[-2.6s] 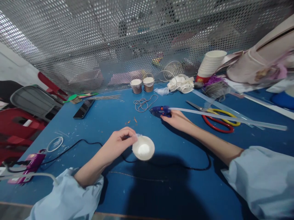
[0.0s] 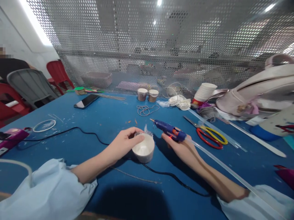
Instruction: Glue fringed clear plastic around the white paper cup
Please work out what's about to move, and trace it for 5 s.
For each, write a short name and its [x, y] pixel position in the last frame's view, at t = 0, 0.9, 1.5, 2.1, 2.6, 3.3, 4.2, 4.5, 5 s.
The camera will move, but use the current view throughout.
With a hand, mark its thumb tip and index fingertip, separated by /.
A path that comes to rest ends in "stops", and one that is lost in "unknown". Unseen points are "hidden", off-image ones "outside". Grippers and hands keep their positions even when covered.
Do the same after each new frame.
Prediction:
blue hot glue gun: [170, 130] [178, 133] [181, 134] [174, 128] [172, 130] [166, 141] [161, 166] [162, 167] [165, 171]
white paper cup: [143, 148] [145, 147] [141, 147] [139, 146] [139, 148] [140, 149] [142, 153] [143, 154] [145, 155]
fringed clear plastic strip: [146, 131] [142, 131] [136, 132] [137, 132] hidden hidden hidden hidden hidden
left hand: [145, 136]/[146, 136] [148, 161]/[146, 138] [137, 142]/[137, 125] [138, 134]/[143, 135] [135, 137]/[142, 139] [136, 141]/[141, 144] [137, 145]/[143, 147] stops
right hand: [162, 134]/[166, 138] [168, 135]/[168, 145] [171, 137]/[173, 151] [168, 136]/[175, 143] [166, 138]/[174, 144] [165, 147]/[171, 153] [180, 161]/[169, 166] [182, 164]/[171, 170] [186, 172]/[175, 176]

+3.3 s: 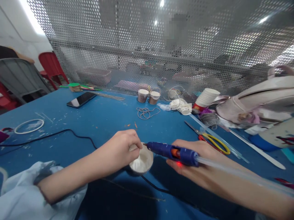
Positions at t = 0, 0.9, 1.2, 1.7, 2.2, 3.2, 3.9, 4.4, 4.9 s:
blue hot glue gun: [174, 153] [167, 183] [168, 186] [172, 190] [210, 160] [193, 153] [193, 153] [196, 150] [191, 153]
white paper cup: [141, 160] [144, 165] [145, 166] [147, 167] [147, 163] [144, 163] [146, 162] stops
left hand: [137, 149]/[142, 153] [138, 155]/[144, 156] [138, 154]/[144, 156] [139, 155]/[145, 156] [144, 152]/[151, 144] [141, 151]/[147, 148] [135, 127]/[128, 137] [149, 147]/[149, 142] [145, 144]/[145, 147]
right hand: [172, 161]/[180, 169] [190, 180]/[177, 185] [192, 184]/[179, 190] [197, 194]/[184, 197] [190, 162]/[194, 167] [184, 156]/[183, 169] [183, 157]/[189, 172] [185, 154]/[184, 166] [180, 157]/[179, 167]

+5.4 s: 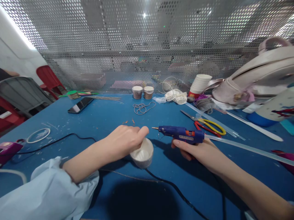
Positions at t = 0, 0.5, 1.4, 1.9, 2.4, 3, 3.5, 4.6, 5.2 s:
blue hot glue gun: [182, 134] [180, 132] [161, 123] [184, 121] [183, 132] [180, 152] [170, 164] [160, 170] [160, 170]
white paper cup: [142, 153] [142, 152] [144, 151] [147, 154] [151, 153] stops
fringed clear plastic strip: [132, 140] [132, 140] [132, 140] [132, 144] [145, 136] [146, 135] [147, 135] stops
left hand: [137, 138]/[139, 140] [140, 140]/[142, 134] [125, 128]/[124, 136] [143, 175]/[146, 154] [135, 156]/[144, 150] [141, 144]/[143, 147] [143, 147]/[142, 148] [142, 147]/[150, 141] [142, 147]/[151, 140]
right hand: [172, 139]/[174, 150] [171, 137]/[172, 148] [155, 131]/[162, 138] [171, 125]/[170, 131] [168, 137]/[168, 141] [171, 156]/[174, 160] [180, 168]/[172, 168] [175, 166]/[171, 173] [178, 168]/[171, 173]

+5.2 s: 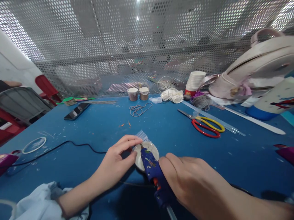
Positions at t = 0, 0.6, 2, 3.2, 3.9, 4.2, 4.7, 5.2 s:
blue hot glue gun: [155, 174] [155, 175] [153, 126] [146, 134] [146, 128] [149, 127] [149, 130] [150, 131]
left hand: [136, 150]/[145, 143] [136, 152]/[146, 144] [136, 152]/[142, 146] [136, 153]/[144, 149] [139, 151]/[136, 152] [137, 144]/[137, 146] [139, 139]/[141, 141] [143, 142]/[143, 144]
right hand: [173, 170]/[167, 176] [171, 172]/[166, 178] [150, 136]/[153, 137] [147, 152]/[148, 140] [143, 143]/[145, 137] [147, 140]/[146, 135] [151, 143]/[148, 138] [151, 146]/[149, 139]

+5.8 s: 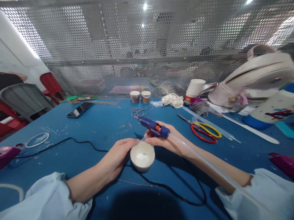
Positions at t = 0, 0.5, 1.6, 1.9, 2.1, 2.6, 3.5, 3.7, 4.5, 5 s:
blue hot glue gun: [154, 127] [174, 172] [156, 173] [157, 173] [156, 173] [156, 172] [158, 174] [158, 173] [186, 130] [165, 133]
white paper cup: [142, 156] [142, 156] [143, 160] [144, 160] [143, 160] [144, 161] [146, 162] stops
fringed clear plastic strip: [144, 139] [148, 140] [148, 141] [147, 140] [147, 140] [148, 141] [148, 141] stops
left hand: [141, 140]/[143, 146] [141, 142]/[142, 144] [141, 145]/[141, 148] [141, 144]/[141, 148] [141, 145]/[140, 149] [141, 145]/[140, 149] [141, 146]/[141, 150] [142, 146]/[141, 151] [139, 146]/[142, 150] [150, 141]/[146, 145]
right hand: [146, 140]/[148, 133] [175, 170]/[172, 175] [173, 165]/[167, 172] [174, 167]/[168, 172] [175, 167]/[168, 174] [173, 165]/[167, 172] [174, 166]/[170, 174] [176, 166]/[171, 173] [175, 136]/[178, 146] [160, 135]/[163, 142]

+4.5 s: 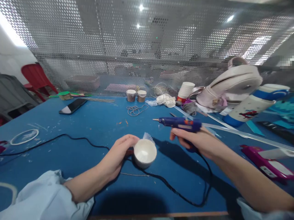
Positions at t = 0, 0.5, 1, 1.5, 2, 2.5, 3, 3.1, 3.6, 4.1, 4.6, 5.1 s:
blue hot glue gun: [180, 125] [161, 129] [161, 130] [160, 131] [161, 132] [163, 131] [163, 134] [158, 134] [154, 135] stops
white paper cup: [145, 153] [146, 153] [148, 154] [148, 153] [145, 151] [143, 153] [148, 160] [148, 160] [148, 159] [147, 159] [145, 160] [145, 159]
fringed clear plastic strip: [148, 137] [148, 136] [149, 138] [146, 136] [143, 135] [142, 139] [148, 145] hidden hidden hidden [144, 144] [142, 144]
left hand: [138, 140]/[140, 143] [148, 135]/[144, 139] [149, 139]/[147, 142] [143, 137]/[141, 140] [142, 137]/[139, 139] [139, 138]/[138, 139] [145, 141]/[144, 141] [145, 142]/[144, 142] [145, 143]/[142, 142] [148, 150]/[144, 143] [147, 144]/[144, 148] [144, 152]/[145, 148]
right hand: [171, 130]/[172, 139] [156, 131]/[158, 138] [158, 134]/[160, 140] [157, 135]/[159, 140] [158, 135]/[160, 141] [157, 136]/[158, 141] [153, 145]/[156, 140] [150, 150]/[154, 139] [152, 145]/[153, 140] stops

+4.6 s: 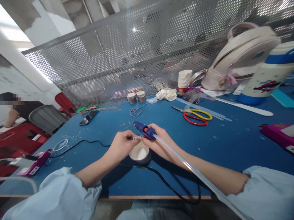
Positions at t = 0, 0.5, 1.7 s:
blue hot glue gun: [145, 130] [146, 130] [157, 118]
left hand: [141, 138]/[139, 142] [139, 145]/[141, 142] [133, 133]/[135, 132]
right hand: [143, 139]/[145, 134] [145, 138]/[145, 133] [150, 120]/[154, 128]

